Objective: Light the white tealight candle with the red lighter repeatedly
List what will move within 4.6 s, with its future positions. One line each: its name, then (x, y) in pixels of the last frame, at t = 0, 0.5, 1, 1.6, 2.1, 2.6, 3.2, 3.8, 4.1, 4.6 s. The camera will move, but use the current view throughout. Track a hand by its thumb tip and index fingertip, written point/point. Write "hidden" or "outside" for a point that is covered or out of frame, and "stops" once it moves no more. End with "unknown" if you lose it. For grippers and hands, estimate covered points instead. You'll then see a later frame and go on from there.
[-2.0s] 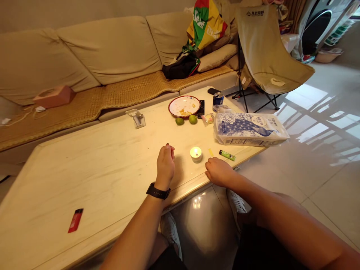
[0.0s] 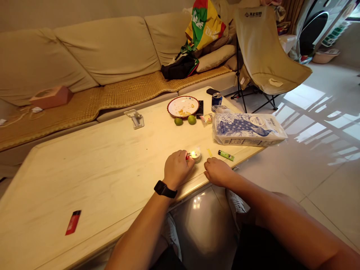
red lighter: (188, 157) (189, 156) (180, 153) (170, 150) (171, 150) (172, 149) (184, 155) (188, 156) (186, 155) (170, 148)

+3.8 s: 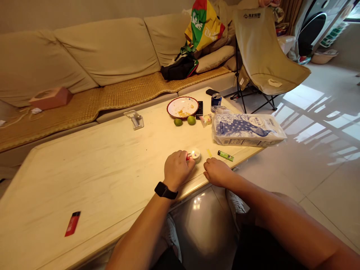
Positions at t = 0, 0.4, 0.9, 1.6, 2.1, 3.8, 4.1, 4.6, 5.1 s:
red lighter: (188, 157) (186, 155) (170, 149) (170, 152) hidden (170, 149) (169, 152) stops
left hand: (190, 159)/(188, 161) (189, 157)/(186, 160) (167, 146)/(173, 153) (167, 146)/(173, 153) unknown

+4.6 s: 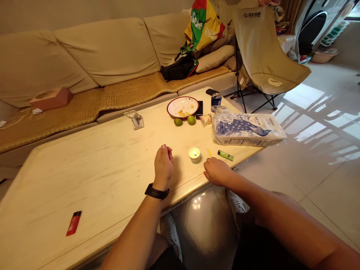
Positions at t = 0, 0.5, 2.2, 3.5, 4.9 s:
left hand: (163, 145)/(171, 153) (165, 146)/(173, 154) (168, 146)/(174, 153) (169, 147)/(175, 154) (178, 150)/(181, 154)

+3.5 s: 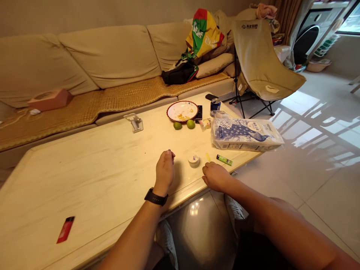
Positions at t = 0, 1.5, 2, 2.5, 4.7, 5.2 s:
left hand: (168, 151)/(174, 158) (177, 154)/(180, 158) (163, 149)/(170, 156) unknown

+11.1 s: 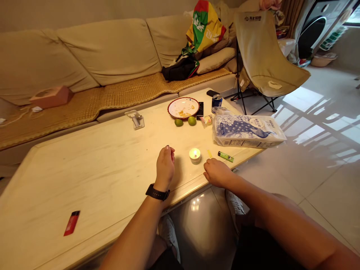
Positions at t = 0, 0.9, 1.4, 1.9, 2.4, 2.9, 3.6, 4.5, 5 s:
red lighter: (170, 151) (185, 156) (188, 158) (180, 156) (170, 153) (168, 154) (170, 153) (172, 152) (186, 157)
left hand: (168, 146)/(174, 153) (188, 156)/(186, 161) (191, 159)/(189, 162) unknown

